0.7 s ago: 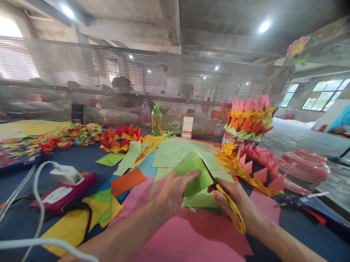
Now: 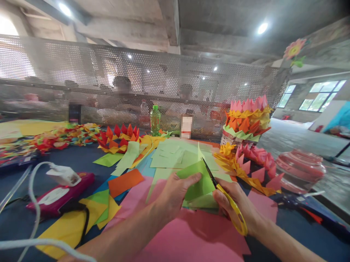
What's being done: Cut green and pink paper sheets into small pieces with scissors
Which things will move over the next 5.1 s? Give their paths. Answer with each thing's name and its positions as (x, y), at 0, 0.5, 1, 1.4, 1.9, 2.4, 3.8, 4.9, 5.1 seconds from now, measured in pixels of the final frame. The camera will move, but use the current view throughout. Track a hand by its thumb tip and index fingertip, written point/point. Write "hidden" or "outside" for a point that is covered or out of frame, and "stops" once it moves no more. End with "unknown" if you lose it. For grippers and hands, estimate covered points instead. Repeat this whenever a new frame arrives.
yellow and red handled scissors: (222, 191) (223, 191) (223, 191) (225, 191) (229, 176) (206, 200) (208, 205) stops
small bright green paper square: (197, 180) (196, 180) (195, 179) (195, 180) (185, 169) (179, 163) (191, 169) (194, 166) (193, 169)
long pale green paper strip: (202, 154) (203, 158) (207, 167) (207, 167) (207, 167) (207, 167) (208, 155) (223, 156) (224, 155)
left hand: (203, 173)/(203, 172) (203, 174)/(204, 173) (202, 173)/(202, 169) (203, 175)/(203, 171) (190, 164)/(191, 161) (185, 157)/(185, 156) (195, 166)/(198, 161) (191, 161)/(197, 157) (192, 167)/(198, 163)
right hand: (213, 191)/(218, 201) (212, 190)/(219, 202) (212, 188)/(222, 201) (213, 187)/(221, 202) (225, 174)/(229, 170) (211, 197)/(203, 190) (202, 171)/(200, 169) (203, 170)/(207, 177) (202, 173)/(206, 178)

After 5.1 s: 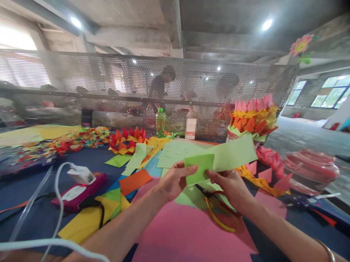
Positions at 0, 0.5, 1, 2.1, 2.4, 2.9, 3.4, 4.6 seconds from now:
small bright green paper square: (199, 169) (191, 163) (198, 170) (199, 173) stops
long pale green paper strip: (228, 155) (223, 161) (225, 161) (221, 162) (221, 162) stops
left hand: (198, 167)/(204, 163) (197, 160)/(199, 160) (205, 169)/(208, 169) (206, 174)/(210, 172) stops
right hand: (207, 172)/(212, 178) (201, 178)/(204, 189) (206, 173)/(208, 175) (208, 173)/(212, 182) (208, 174)/(213, 183) (208, 174)/(213, 182) (208, 175)/(213, 182) (207, 175)/(210, 183)

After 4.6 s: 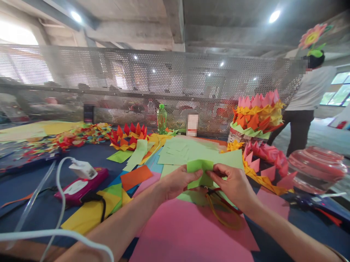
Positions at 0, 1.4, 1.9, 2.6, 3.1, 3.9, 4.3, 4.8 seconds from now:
small bright green paper square: (200, 172) (201, 172) (202, 171) (193, 160) (195, 162) stops
long pale green paper strip: (222, 161) (224, 160) (224, 160) (214, 148) (220, 148) (221, 146) stops
left hand: (208, 172)/(211, 170) (209, 171)/(212, 172) (208, 170)/(212, 172) (196, 158)/(200, 158) (198, 160)/(203, 159) (199, 160)/(203, 162) stops
right hand: (209, 172)/(211, 179) (210, 169)/(213, 176) (210, 169)/(213, 176) (208, 165)/(214, 174) (207, 170)/(208, 170) stops

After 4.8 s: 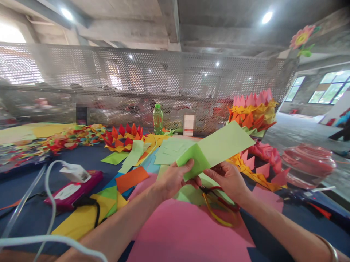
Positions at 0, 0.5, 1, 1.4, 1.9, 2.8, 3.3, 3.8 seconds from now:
yellow and red handled scissors: (212, 199) (212, 199) (211, 198) (215, 172) (222, 166) (224, 169) (217, 171) (220, 176)
small bright green paper square: (194, 161) (188, 156) (181, 153) (179, 152) (182, 152) (196, 165) (183, 155) (176, 149)
long pale green paper strip: (219, 145) (211, 142) (200, 137) (196, 134) (192, 142) (210, 154) (201, 142) (190, 134)
left hand: (197, 159)/(202, 161) (193, 155)/(196, 161) (186, 152)/(189, 155) (182, 150)/(187, 152) (183, 151)/(187, 145) (195, 161)/(199, 157) (187, 154)/(185, 151) (180, 147)/(179, 143)
right hand: (204, 170)/(204, 169) (205, 177)/(209, 179) (218, 202)/(212, 196) (213, 175)/(208, 169) (218, 157)/(219, 162) (210, 167)/(220, 162) (206, 170)/(209, 166) (209, 172)/(207, 178)

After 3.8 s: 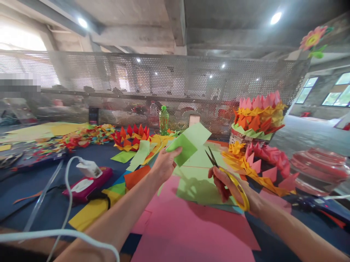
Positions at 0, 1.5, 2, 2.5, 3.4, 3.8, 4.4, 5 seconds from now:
small bright green paper square: (182, 149) (191, 157) (191, 158) (191, 158) (195, 161) (197, 164) (198, 164) (200, 168)
long pale green paper strip: (196, 135) (210, 149) (213, 148) (212, 151) (217, 149) (216, 153) (215, 157) (226, 153)
left hand: (186, 148)/(184, 143) (194, 156)/(195, 151) (195, 157)/(195, 153) (195, 157)/(196, 152) (199, 160)/(201, 156) (202, 163)/(204, 159) (203, 163)/(205, 160) (205, 167)/(208, 164)
right hand: (214, 173)/(212, 179) (210, 177)/(213, 185) (212, 175)/(209, 185) (210, 177)/(212, 184) (212, 177)/(213, 187) (213, 177)/(215, 188) (214, 174)/(215, 189) (214, 176)/(223, 191)

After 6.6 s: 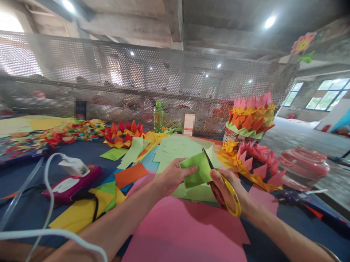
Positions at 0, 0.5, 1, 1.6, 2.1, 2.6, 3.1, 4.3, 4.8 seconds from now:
yellow and red handled scissors: (220, 179) (226, 169) (234, 176) (245, 186) (245, 186) (245, 186) (245, 186) hidden hidden
small bright green paper square: (196, 170) (187, 160) (186, 161) (188, 162) (191, 159) (194, 163) (195, 171) hidden hidden
long pale green paper strip: (207, 192) (207, 192) (207, 192) (210, 174) (206, 170) (207, 171) (210, 170) (207, 166) (211, 160)
left hand: (202, 167)/(205, 166) (193, 158)/(191, 155) (193, 159)/(190, 155) (195, 161)/(191, 153) (201, 165)/(200, 162) (207, 175)/(207, 166) (203, 165)/(211, 166) (202, 164)/(207, 164) (194, 173)/(212, 163)
right hand: (211, 173)/(217, 191) (213, 162)/(219, 166) (215, 170)/(212, 165) (212, 165)/(213, 163) (206, 169)/(207, 163) (205, 169)/(207, 165) (207, 168)/(209, 164) (211, 163)/(215, 158) (221, 158)/(211, 164)

